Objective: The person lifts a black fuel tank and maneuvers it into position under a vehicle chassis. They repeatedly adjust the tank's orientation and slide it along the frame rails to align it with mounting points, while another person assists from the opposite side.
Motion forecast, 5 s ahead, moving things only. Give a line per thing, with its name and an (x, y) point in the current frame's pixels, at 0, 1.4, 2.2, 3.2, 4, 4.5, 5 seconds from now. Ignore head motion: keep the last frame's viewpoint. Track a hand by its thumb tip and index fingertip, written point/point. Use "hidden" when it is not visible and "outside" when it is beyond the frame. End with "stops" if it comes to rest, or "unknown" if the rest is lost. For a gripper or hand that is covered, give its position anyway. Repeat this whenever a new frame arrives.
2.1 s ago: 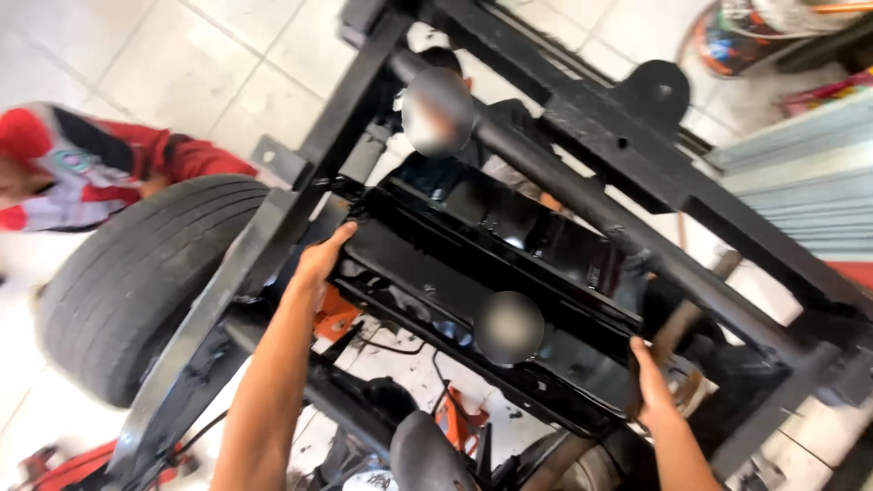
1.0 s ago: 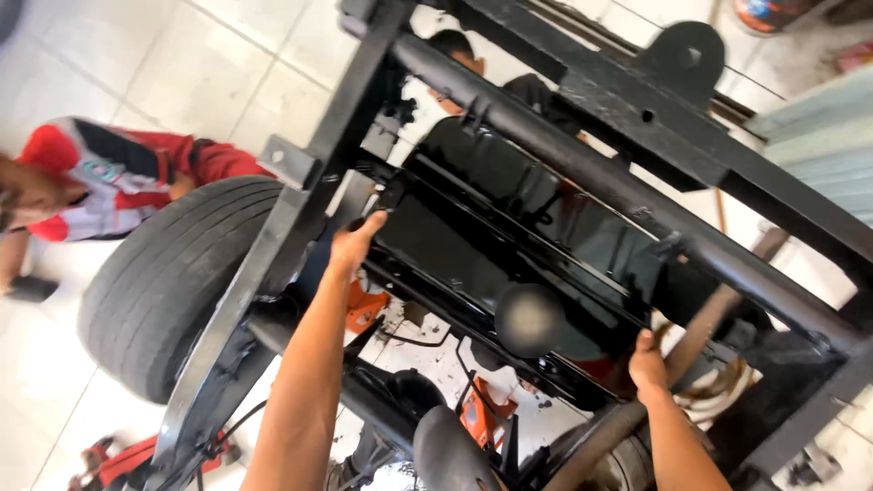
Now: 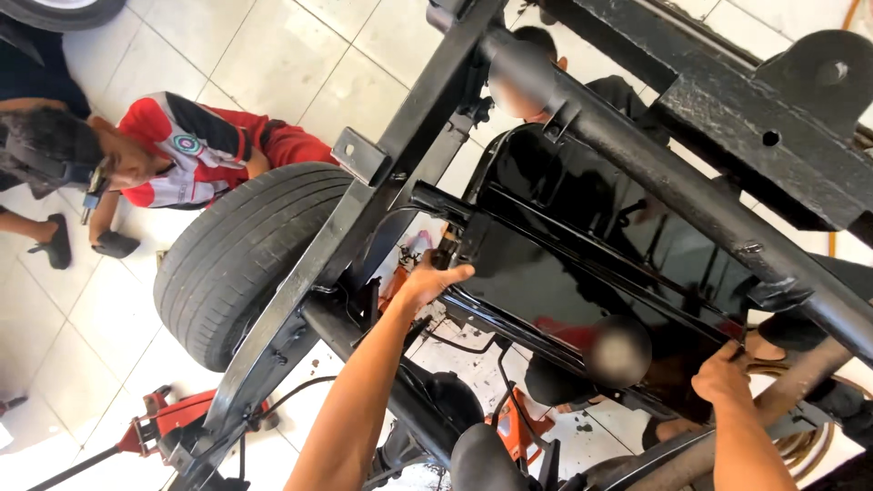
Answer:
glossy black fuel tank: (597, 273) (580, 271) (573, 268) (560, 280) (546, 276) (553, 273) (560, 291)
left hand: (466, 268)/(436, 250) (451, 305)/(407, 276) (383, 230)/(390, 241) (380, 240)/(379, 250) (371, 211)/(371, 221) (368, 192)/(366, 200) (365, 187)/(365, 196)
right hand: (703, 372)/(742, 333) (691, 339)/(709, 361) (715, 345)/(707, 369) (726, 347)/(708, 373) (715, 359)/(705, 380) (719, 369)/(725, 400) (735, 408)/(736, 445)

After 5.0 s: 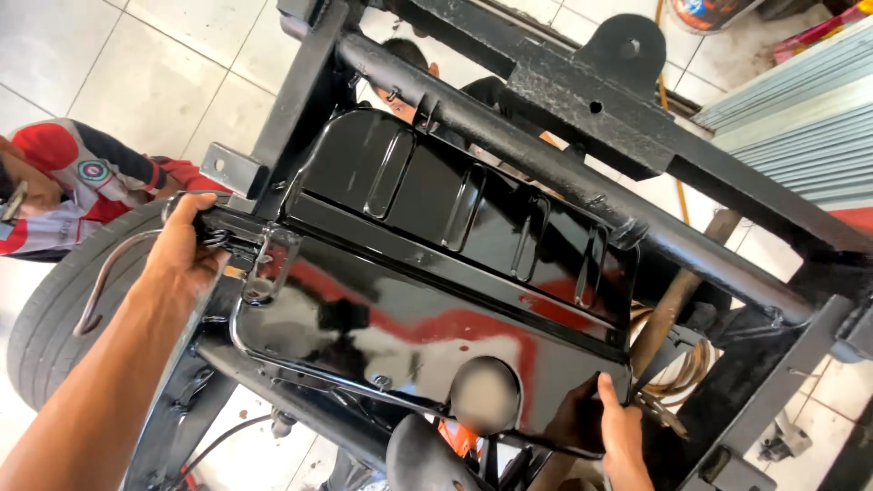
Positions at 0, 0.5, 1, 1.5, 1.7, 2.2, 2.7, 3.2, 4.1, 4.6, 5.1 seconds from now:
glossy black fuel tank: (443, 289) (442, 303) (451, 295) (448, 301) (440, 302) (437, 309) (443, 302) (440, 306) (435, 296) (419, 300) (418, 301)
left hand: (210, 197)/(213, 207) (219, 202)/(224, 211) (225, 205)/(231, 215) (224, 216)/(231, 230) (218, 229)/(225, 238) (221, 224)/(227, 235) (239, 205)/(240, 223) (222, 193)/(228, 216) (237, 205)/(246, 226) (218, 214)/(208, 235) (206, 230)/(213, 245)
right hand: (607, 377)/(613, 407) (599, 413)/(625, 451) (630, 414)/(644, 424) (652, 429)/(611, 420) (646, 423)/(602, 415) (635, 436)/(596, 415) (626, 439)/(591, 420) (612, 427)/(586, 406) (583, 414)/(563, 406) (580, 403)/(557, 394) (585, 395)/(563, 389)

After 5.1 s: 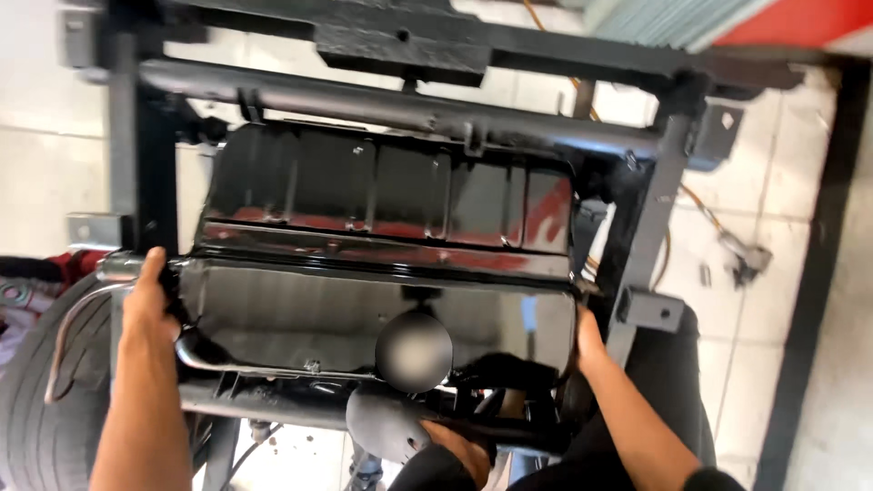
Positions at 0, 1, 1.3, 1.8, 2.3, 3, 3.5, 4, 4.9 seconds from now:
glossy black fuel tank: (382, 259) (375, 253) (378, 258) (380, 250) (377, 252) (399, 247) (415, 236) (414, 235) (430, 233)
left hand: (161, 248)/(178, 263) (275, 293)/(242, 287) (249, 359)/(222, 358) (264, 323)/(292, 335) (319, 315)/(313, 328) (235, 145)/(203, 153) (246, 150)/(216, 183) (242, 152)/(211, 186) (253, 165)/(218, 189)
right hand: (573, 301)/(552, 303) (532, 295)/(523, 287) (540, 298)/(532, 288) (541, 302)/(538, 290) (537, 317)/(532, 308) unknown

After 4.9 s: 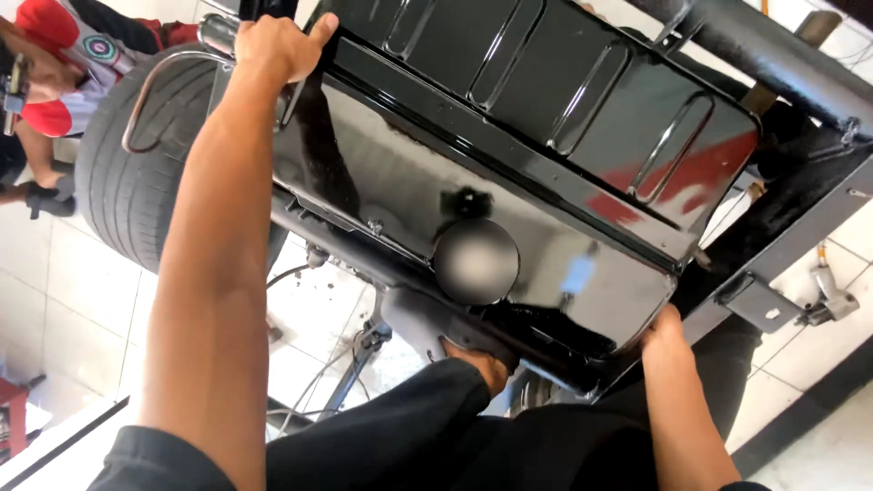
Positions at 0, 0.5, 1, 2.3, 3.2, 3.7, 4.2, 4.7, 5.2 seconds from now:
glossy black fuel tank: (507, 164) (508, 155) (523, 139) (446, 164) (497, 126) (468, 122) (495, 107) (485, 86) (491, 82)
right hand: (649, 280)/(633, 271) (642, 279)/(631, 273) (638, 298)/(617, 290) (674, 147)/(712, 135) (684, 137)/(722, 125) (678, 89)/(711, 96) (712, 92)/(730, 110) (716, 94)/(730, 100) (714, 99)/(732, 107)

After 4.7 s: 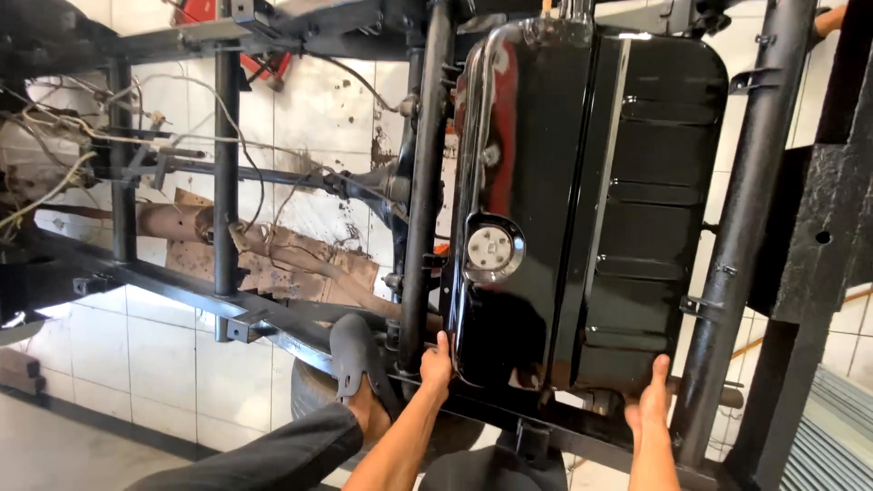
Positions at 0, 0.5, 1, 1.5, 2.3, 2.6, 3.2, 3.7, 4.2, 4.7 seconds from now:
glossy black fuel tank: (580, 211) (586, 215) (574, 201) (577, 210) (558, 218) (536, 211) (534, 228) (541, 220) (569, 210) (578, 202)
left hand: (443, 333)/(453, 359) (440, 327)/(446, 350) (438, 327)/(441, 347) (440, 326)/(445, 348) (431, 334)/(437, 358) (425, 333)/(420, 343) (410, 322)/(418, 322) (424, 315)/(427, 320) (446, 313)/(439, 320) (459, 311)/(451, 318)
right hand: (665, 361)/(661, 364) (663, 364)/(659, 369) (664, 351)/(666, 364) (672, 356)/(676, 365) (680, 364)/(675, 365) (677, 362)/(678, 363) (672, 377)/(671, 370) (673, 364)/(669, 354) (677, 346)/(662, 341) (682, 343)/(667, 349)

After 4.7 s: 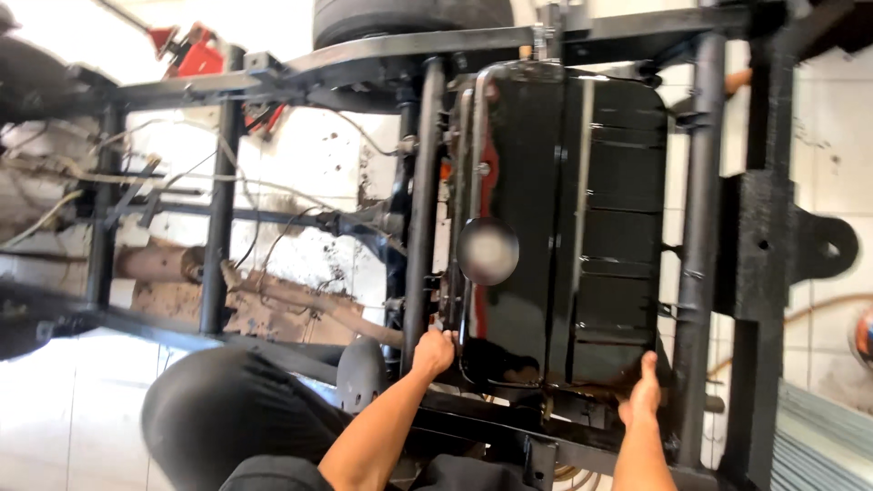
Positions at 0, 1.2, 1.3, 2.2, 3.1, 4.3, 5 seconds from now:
glossy black fuel tank: (559, 229) (570, 227) (571, 229) (584, 218) (574, 218) (583, 203) (570, 243)
left hand: (452, 329)/(442, 337) (459, 337)/(453, 346) (460, 338)/(453, 347) (463, 331)/(460, 346) (472, 340)/(469, 353) (474, 324)/(473, 328) (476, 326)/(474, 335)
right hand: (654, 353)/(640, 364) (640, 359)/(641, 385) (639, 360)/(639, 389) (664, 367)/(658, 394) (423, 233)/(432, 216) (564, 403)/(591, 401) (547, 417)/(557, 405)

